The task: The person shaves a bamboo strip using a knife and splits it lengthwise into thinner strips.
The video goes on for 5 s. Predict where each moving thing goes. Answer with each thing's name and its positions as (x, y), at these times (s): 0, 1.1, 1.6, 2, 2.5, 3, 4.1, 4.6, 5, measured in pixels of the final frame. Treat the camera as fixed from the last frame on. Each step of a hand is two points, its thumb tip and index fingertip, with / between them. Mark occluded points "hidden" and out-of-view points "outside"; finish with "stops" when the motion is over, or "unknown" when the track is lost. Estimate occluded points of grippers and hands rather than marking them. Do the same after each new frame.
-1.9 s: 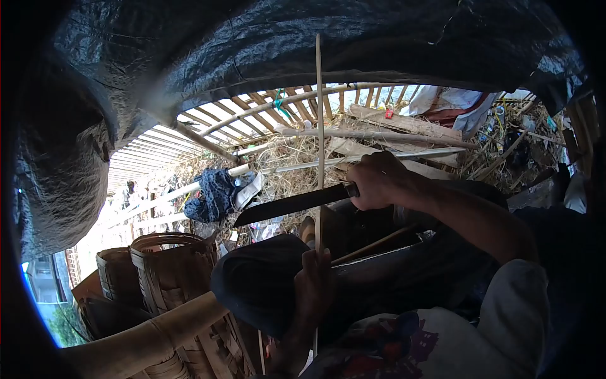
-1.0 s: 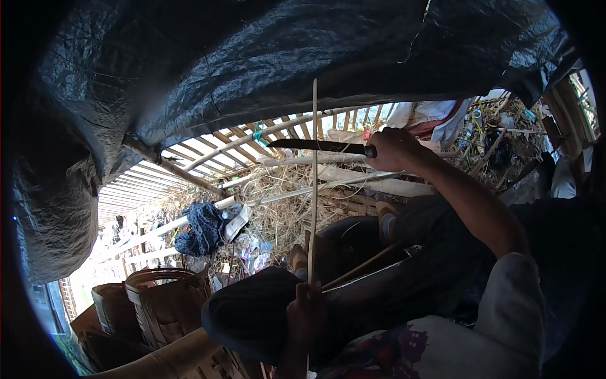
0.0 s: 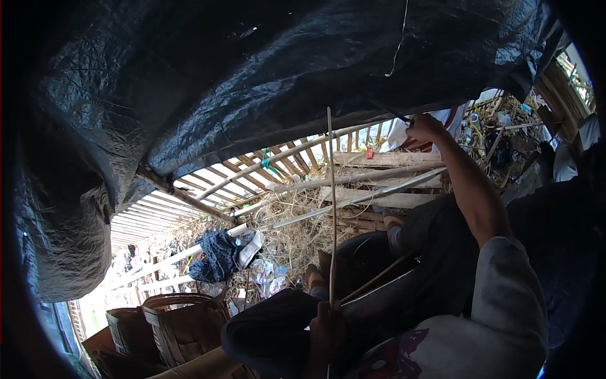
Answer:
long flat bamboo strip: (335, 232) (321, 229) (322, 232) (323, 236) (329, 230) (334, 234) (322, 229) (327, 226) (327, 226)
large knife with dark handle: (393, 112) (318, 266) (321, 250) (340, 173) (325, 172) (356, 117) (337, 152) (325, 200) (327, 255)
left hand: (338, 304)/(335, 304) (330, 291)/(331, 295) (331, 298)/(334, 306) (329, 306)/(332, 312) (333, 305)/(335, 315) (319, 317)/(329, 316) (339, 302)/(332, 309) (343, 298)/(335, 307) (344, 297)/(335, 304)
right hand: (408, 127)/(414, 123) (353, 251)/(355, 241) (358, 232)/(360, 224) (373, 180)/(382, 176) (361, 176)/(367, 171) (377, 128)/(384, 125) (366, 169)/(377, 161) (364, 204)/(367, 190) (360, 242)/(362, 229)

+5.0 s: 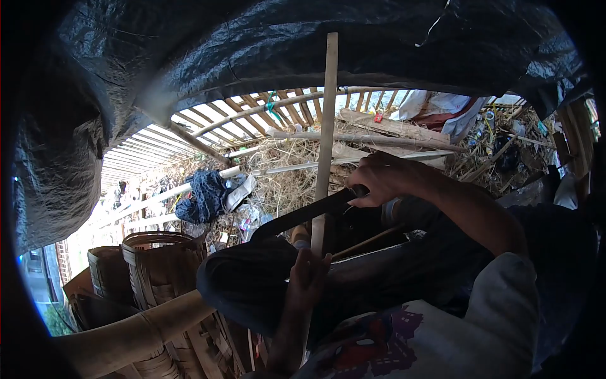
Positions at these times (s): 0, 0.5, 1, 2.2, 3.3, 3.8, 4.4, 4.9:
long flat bamboo strip: (323, 177) (319, 172) (307, 173) (309, 181) (320, 174) (319, 175) (319, 181) (322, 176)
large knife with dark handle: (317, 208) (302, 178) (310, 150) (308, 167) (305, 234) (316, 218) (406, 73) (330, 123)
left hand: (327, 257)/(317, 264) (318, 254)/(316, 260) (313, 245)/(304, 231) (310, 227)/(314, 234) (323, 241)/(324, 239) (322, 246)/(322, 227) (317, 247)/(324, 248) (311, 237)/(324, 240)
right hand: (355, 202)/(359, 187) (339, 194)/(355, 186) (332, 164)/(355, 190) (334, 164)/(353, 192) (343, 216)/(339, 202) (354, 203)/(350, 187) (412, 92)/(422, 91) (367, 138)/(376, 132)

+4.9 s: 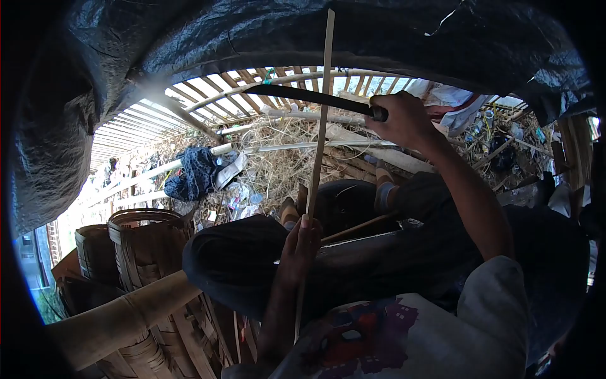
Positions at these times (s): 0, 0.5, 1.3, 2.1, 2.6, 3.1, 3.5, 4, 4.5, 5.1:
long flat bamboo strip: (319, 154) (316, 153) (313, 153) (325, 162) (333, 149) (329, 154) (323, 159) (316, 164) (321, 162) (331, 166)
large knife with dark handle: (331, 100) (299, 194) (306, 167) (320, 157) (405, 52) (311, 168) (299, 196) (299, 192) (308, 182) (335, 136)
left hand: (305, 218)/(317, 222) (317, 221)/(319, 225) (319, 223)/(308, 228) (326, 226)/(314, 234) (331, 233)/(317, 237) (324, 236)/(320, 234) (322, 228)/(318, 226) (318, 228)/(313, 228) (319, 225)/(314, 224) (325, 237)/(319, 236)
right hand: (370, 118)/(379, 113) (345, 186)/(350, 171) (351, 164)/(353, 148) (365, 144)/(365, 134) (396, 73)/(400, 74) (347, 170)/(358, 158) (339, 196)/(350, 182) (346, 183)/(350, 170) (352, 170)/(354, 158) (377, 142)/(382, 133)

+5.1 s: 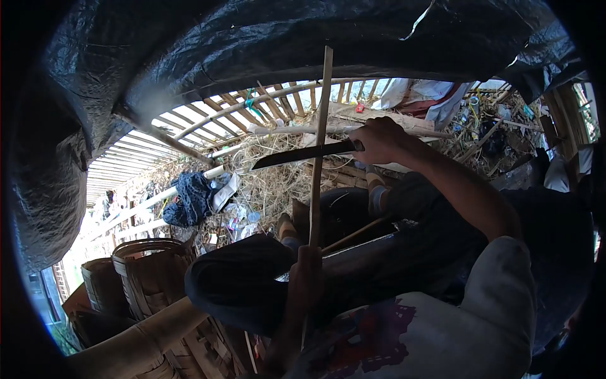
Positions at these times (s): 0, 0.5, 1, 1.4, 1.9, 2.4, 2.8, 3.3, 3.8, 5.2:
long flat bamboo strip: (316, 182) (325, 182) (323, 182) (309, 177) (304, 174) (305, 174) (315, 183) (282, 186) (275, 192) (288, 188)
large knife with dark handle: (317, 152) (355, 79) (395, 85) (410, 73) (362, 60) (308, 119) (325, 83) (441, 135) (372, 225) hidden
left hand: (319, 251)/(314, 251) (325, 255)/(319, 252) (322, 253)/(318, 250) (305, 251)/(309, 250) (302, 249)/(309, 246) (305, 252)/(307, 245) (318, 251)/(314, 253) (298, 249)/(296, 248) (297, 256)/(293, 258) (306, 253)/(301, 252)
right hand: (359, 152)/(363, 142) (385, 95)/(391, 90) (416, 97)/(424, 90) (422, 95)/(430, 89) (384, 82)/(394, 72) (345, 130)/(350, 114) (347, 94)/(358, 83) (443, 166)/(449, 138) (411, 205)/(408, 193) (363, 197)/(369, 199)

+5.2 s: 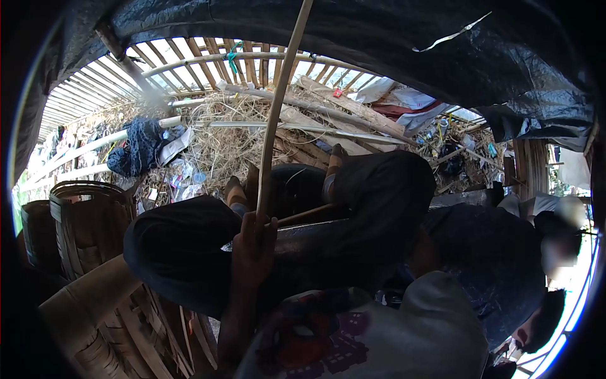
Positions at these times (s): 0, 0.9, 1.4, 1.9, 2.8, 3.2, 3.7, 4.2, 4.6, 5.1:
long flat bamboo strip: (269, 142) (290, 147) (283, 149) (286, 151) (288, 154) (287, 154) (288, 166) (288, 138) (297, 131) (299, 133)
large knife with dark handle: hidden hidden hidden hidden hidden (374, 133) (383, 106) (297, 109) (313, 97) (313, 105)
left hand: (274, 220)/(267, 218) (289, 217)/(280, 215) (284, 219)/(275, 216) (286, 219)/(276, 215) (288, 221)/(278, 218) (276, 230)/(276, 229) (271, 259)/(272, 261) (270, 240)/(267, 238) (274, 220)/(269, 217) (277, 213)/(272, 210)
right hand: (328, 176)/(332, 181) (328, 172)/(332, 176) (334, 174)/(338, 178) (338, 175)/(342, 179) (347, 173)/(350, 177) (380, 149)/(380, 154) (399, 133)/(399, 124) (326, 137)/(329, 132) (330, 128)/(332, 125) (335, 124)/(337, 127)

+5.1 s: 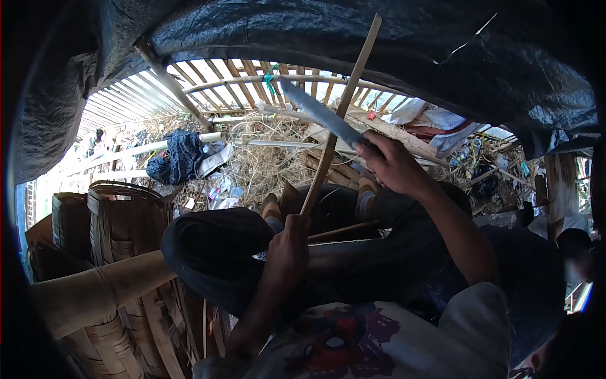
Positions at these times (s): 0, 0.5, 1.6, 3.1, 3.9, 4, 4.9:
long flat bamboo strip: (328, 153) (332, 146) (348, 181) (316, 163) (319, 168) (317, 157) (304, 154)
large knife with dark handle: (339, 128) (325, 152) (373, 112) (329, 153) (379, 95) (366, 103) (291, 231)
left hand: (304, 225)/(300, 222) (306, 224)/(303, 223) (310, 268)/(315, 263) (294, 270)/(292, 268) (282, 264)/(288, 267) (278, 261)/(287, 265) (288, 239)/(295, 252)
right hand: (358, 145)/(361, 147) (351, 159)/(353, 158) (363, 135)/(363, 145) (369, 166)/(375, 158) (397, 122)/(405, 123) (388, 132)/(396, 130) (335, 211)/(335, 199)

